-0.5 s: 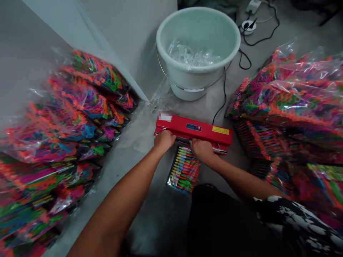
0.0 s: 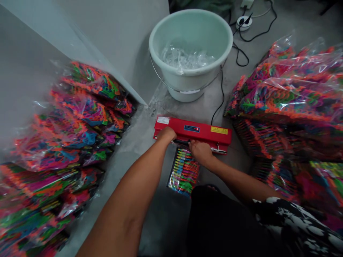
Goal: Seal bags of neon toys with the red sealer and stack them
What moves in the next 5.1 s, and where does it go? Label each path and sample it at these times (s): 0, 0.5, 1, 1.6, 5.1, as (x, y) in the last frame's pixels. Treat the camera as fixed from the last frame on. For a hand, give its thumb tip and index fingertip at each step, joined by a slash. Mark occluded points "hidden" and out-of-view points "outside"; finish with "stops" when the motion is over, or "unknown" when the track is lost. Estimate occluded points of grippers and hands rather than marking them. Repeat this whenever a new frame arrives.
clear bag of neon toys: (184, 170) (184, 171) (184, 170) (185, 172) (59, 67)
left hand: (174, 139)/(172, 134) (175, 136)/(172, 135) (169, 136)/(169, 136) (176, 151)/(174, 149) (70, 92)/(72, 88)
right hand: (189, 144)/(193, 145) (189, 144)/(192, 145) (190, 144)/(192, 144) (192, 146)/(195, 147) (27, 149)/(46, 128)

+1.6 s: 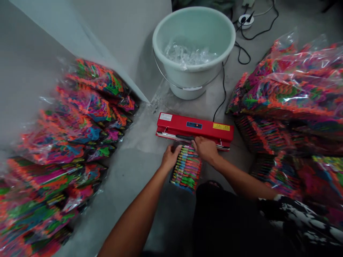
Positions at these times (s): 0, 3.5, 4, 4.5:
clear bag of neon toys: (186, 168) (63, 62) stops
left hand: (179, 146)/(176, 145) (75, 86)/(78, 82) (77, 247)/(76, 225) outside
right hand: (194, 142)/(197, 143) (38, 136)/(54, 118) unknown

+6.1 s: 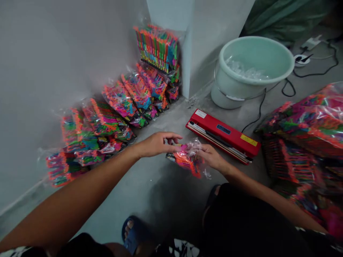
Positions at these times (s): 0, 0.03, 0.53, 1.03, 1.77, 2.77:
clear bag of neon toys: (188, 157) (189, 156) (197, 166) (198, 163) (200, 162) (202, 161)
left hand: (182, 154)/(184, 146) (181, 158)/(185, 144) (191, 148)/(185, 145) (201, 133)/(197, 129) (203, 131)/(200, 132) (199, 132)/(198, 131)
right hand: (193, 152)/(188, 155) (195, 151)/(190, 153) (221, 148)/(216, 152) (228, 150)/(226, 152) (231, 148)/(231, 151) (220, 139)/(222, 141)

